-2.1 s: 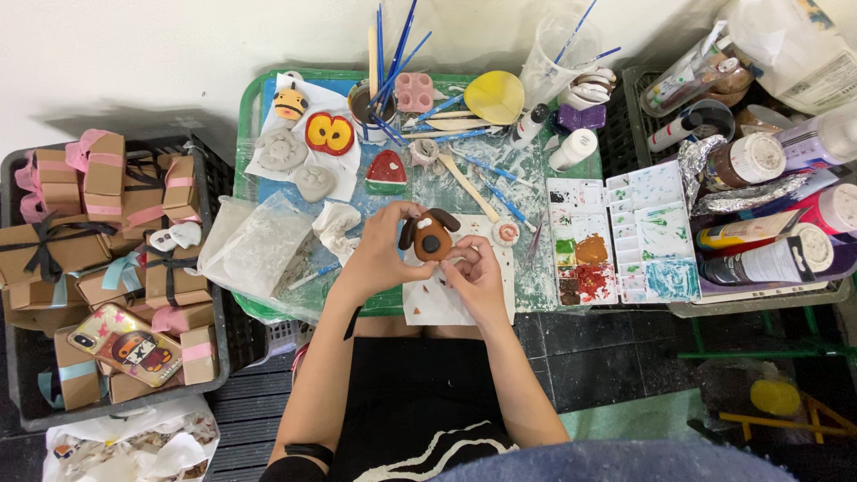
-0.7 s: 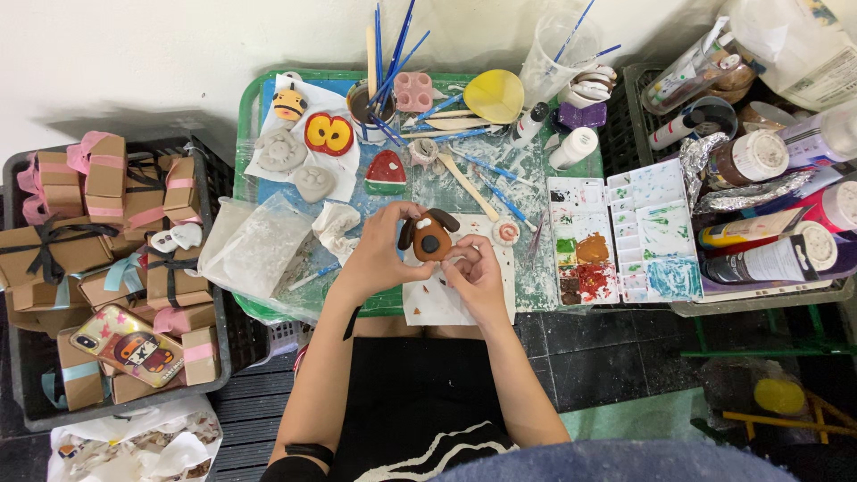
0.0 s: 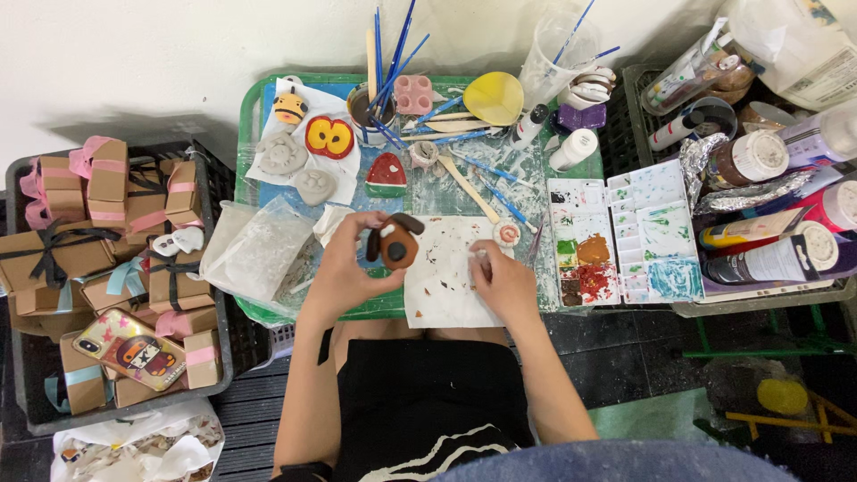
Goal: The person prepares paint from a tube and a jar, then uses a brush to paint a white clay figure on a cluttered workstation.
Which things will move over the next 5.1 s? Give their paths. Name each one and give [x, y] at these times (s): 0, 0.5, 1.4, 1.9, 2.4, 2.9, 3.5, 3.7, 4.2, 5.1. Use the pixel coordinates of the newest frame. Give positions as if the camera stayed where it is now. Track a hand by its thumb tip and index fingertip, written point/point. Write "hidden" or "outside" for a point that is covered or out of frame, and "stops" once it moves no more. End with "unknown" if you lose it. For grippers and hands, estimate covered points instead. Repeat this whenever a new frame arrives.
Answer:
brown clay dog head: [395, 244] [388, 255] [379, 250] [373, 248] [374, 249] [373, 251] [355, 247] [394, 255] [421, 248] [450, 249]
paint-stained white paper towel: [450, 273] [450, 273] [448, 280] [484, 211] [540, 250] [503, 267] [442, 273] [443, 251] [451, 253] [441, 259]
small round white and orange jar: [508, 234] [516, 231] [537, 213] stops
left hand: [403, 270]/[380, 223] [395, 283]/[373, 238] [390, 277]/[363, 230] [383, 275]/[356, 229] [383, 275]/[355, 227] [382, 276]/[354, 229] [369, 272]/[335, 227] [400, 281]/[376, 232] [420, 273]/[412, 229] [490, 298]/[489, 241]
right hand: [471, 262]/[473, 250] [507, 242]/[526, 216] [473, 234]/[476, 227] [551, 203]/[555, 193] [599, 226]/[604, 218] [531, 252]/[526, 245] [449, 220]/[447, 215] [465, 205]/[464, 200] [458, 277]/[460, 246] [498, 268]/[474, 252]

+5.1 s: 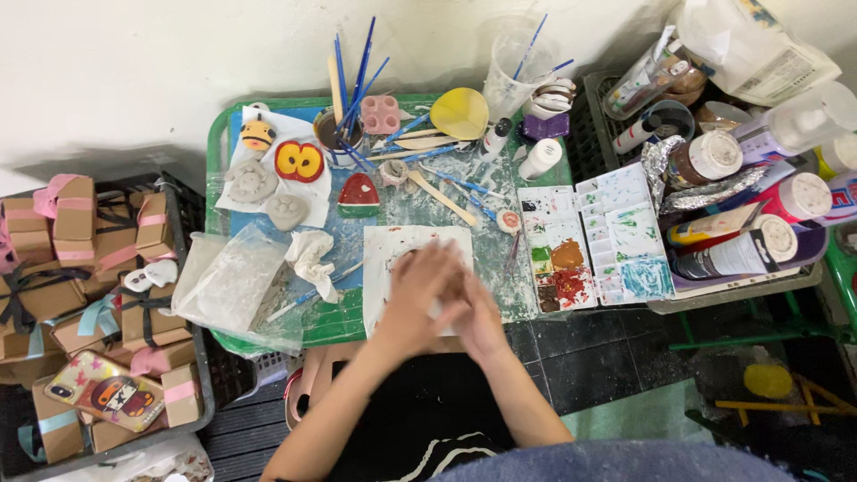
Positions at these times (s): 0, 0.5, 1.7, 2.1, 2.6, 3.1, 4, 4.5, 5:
brown clay dog head: [422, 262] [440, 261] stops
black paint tube: [723, 257] [723, 257] [723, 257] [723, 257] [728, 272] [734, 269] [734, 269] [725, 274] [719, 286]
left hand: [463, 308]/[459, 252] [441, 295]/[457, 269] [560, 306]/[577, 289] [603, 249]/[641, 227] [599, 212]/[617, 205] [515, 208]/[527, 214] [518, 205]/[531, 209] [548, 213]/[561, 210] [654, 276]/[685, 251]
right hand: [472, 277]/[449, 263] [466, 306]/[422, 299] [547, 318]/[527, 306] [775, 309]/[787, 291] [754, 282]/[769, 278] [757, 288]/[796, 286] [742, 288]/[779, 281] [750, 289]/[772, 284] [766, 311]/[776, 309]

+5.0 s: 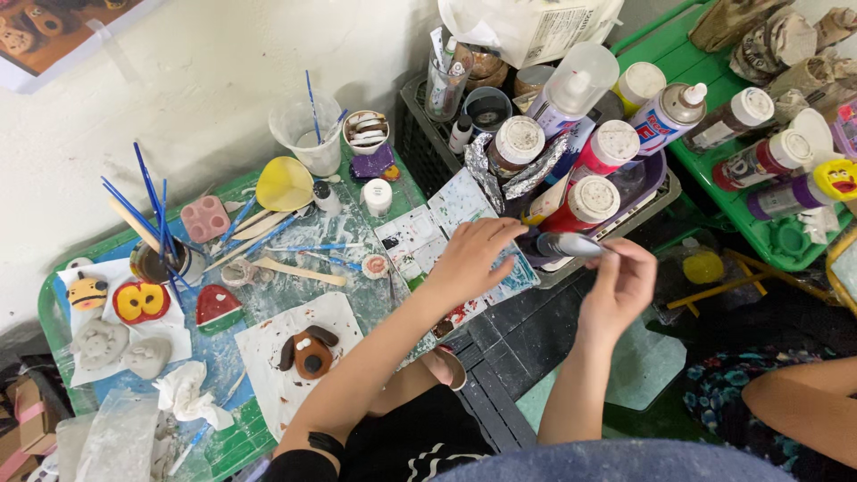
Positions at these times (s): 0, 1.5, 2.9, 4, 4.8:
black paint tube: [565, 245] [417, 284] [408, 258] [441, 212] [436, 198]
black tube cap: hidden hidden [372, 296] [395, 297] [405, 310]
left hand: [509, 261]/[522, 229] [400, 327]/[407, 345] [386, 310]/[367, 286] [396, 302]/[402, 292] [396, 303]/[415, 309]
right hand: [610, 251]/[615, 248] [410, 284]/[388, 265] [413, 264]/[402, 251] [435, 216]/[426, 209] [416, 212]/[423, 203]

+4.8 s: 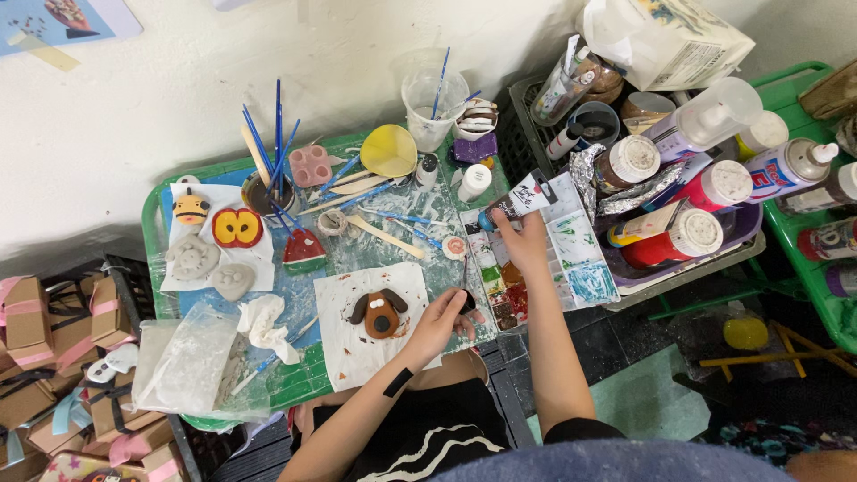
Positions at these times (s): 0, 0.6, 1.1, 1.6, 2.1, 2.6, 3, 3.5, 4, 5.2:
black paint tube: [518, 202] [512, 202] [512, 201] [511, 199] [503, 199] [522, 196] [522, 193] [517, 201] [530, 205] [491, 265]
black tube cap: [465, 303] [459, 302] [457, 299] [456, 300] [456, 300] [456, 299] [456, 300] [457, 303] [453, 301] [441, 277]
left hand: [459, 294]/[473, 304] [453, 291]/[469, 302] [450, 286]/[466, 303] [448, 287]/[466, 302] [448, 287]/[465, 301] [449, 286]/[465, 305] [449, 287]/[462, 299] [449, 289]/[473, 299] [439, 285]/[472, 293] [447, 294]/[441, 272]
right hand: [496, 211]/[503, 205] [492, 211]/[497, 204] [493, 210]/[499, 203] [491, 210]/[502, 204] [484, 213]/[495, 205] [500, 204]/[508, 200] [502, 202]/[504, 199] [495, 209]/[503, 202] [518, 204]/[515, 202] [480, 266]/[477, 253]

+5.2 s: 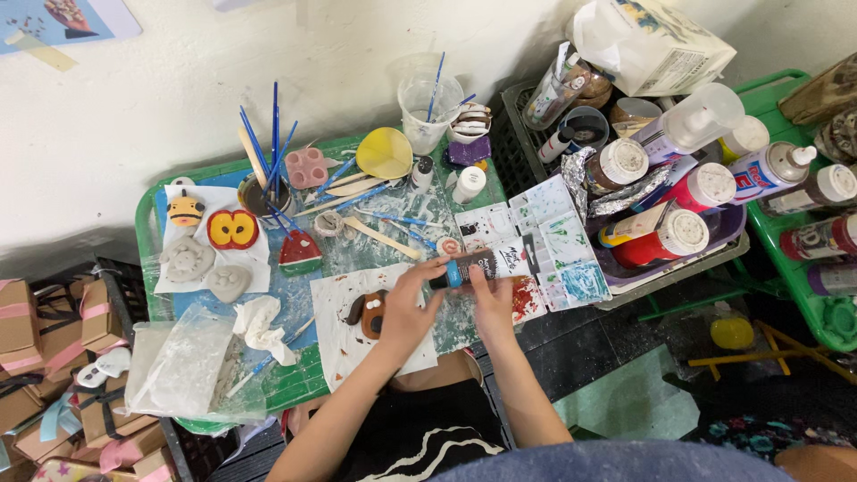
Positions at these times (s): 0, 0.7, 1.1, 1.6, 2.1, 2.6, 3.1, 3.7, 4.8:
black paint tube: [487, 265] [508, 258] [597, 260] [673, 277] [638, 267] [640, 256] stops
blue paint tube: hidden hidden hidden hidden hidden hidden [746, 206] [468, 272] [526, 214]
black tube cap: [438, 277] [453, 269] [535, 268] [607, 267] hidden hidden hidden hidden hidden
black tube cap: hidden hidden hidden hidden hidden hidden [667, 200] [435, 318] [457, 293]
left hand: [444, 294]/[439, 272] [456, 269]/[459, 266] [538, 274]/[543, 262] [617, 292]/[620, 259] [592, 255]/[598, 233] [639, 224]/[646, 207] [678, 228]/[683, 176] [457, 321]/[443, 294] [442, 281]/[462, 311]
right hand: [476, 266]/[473, 254] [492, 261]/[488, 248] [582, 258]/[581, 246] [654, 271]/[652, 260] [623, 261]/[655, 254] [707, 167]/[722, 167] [808, 222]/[803, 231] [459, 279]/[450, 252] [511, 219]/[510, 210]

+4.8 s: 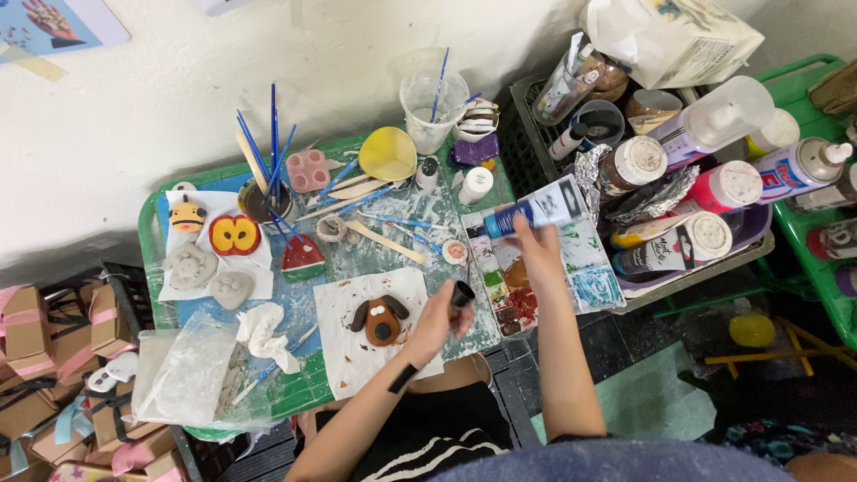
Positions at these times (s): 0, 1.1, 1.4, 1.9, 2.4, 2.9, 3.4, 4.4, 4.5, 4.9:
blue paint tube: [533, 212] [497, 194] [488, 202] [485, 200] [494, 195] [506, 194] [537, 217] [529, 305] [524, 307] [517, 297]
black tube cap: [462, 293] [474, 316] [474, 314] [475, 315] [475, 315] [474, 315] [467, 296] [470, 320] [463, 323] [459, 316]
left hand: [447, 282]/[468, 312] [471, 310]/[478, 314] [471, 310]/[479, 312] [472, 311]/[478, 314] [472, 312]/[478, 313] [473, 312]/[477, 316] [463, 301]/[471, 289] [478, 335]/[473, 306] [464, 313]/[476, 319] [468, 316]/[470, 310]
right hand: [517, 217]/[516, 207] [486, 206]/[497, 188] [477, 215]/[488, 195] [475, 212]/[485, 195] [483, 211]/[493, 192] [495, 208]/[505, 193] [537, 211]/[524, 212] [503, 308]/[513, 291] [492, 317]/[501, 297] [484, 309]/[487, 293]

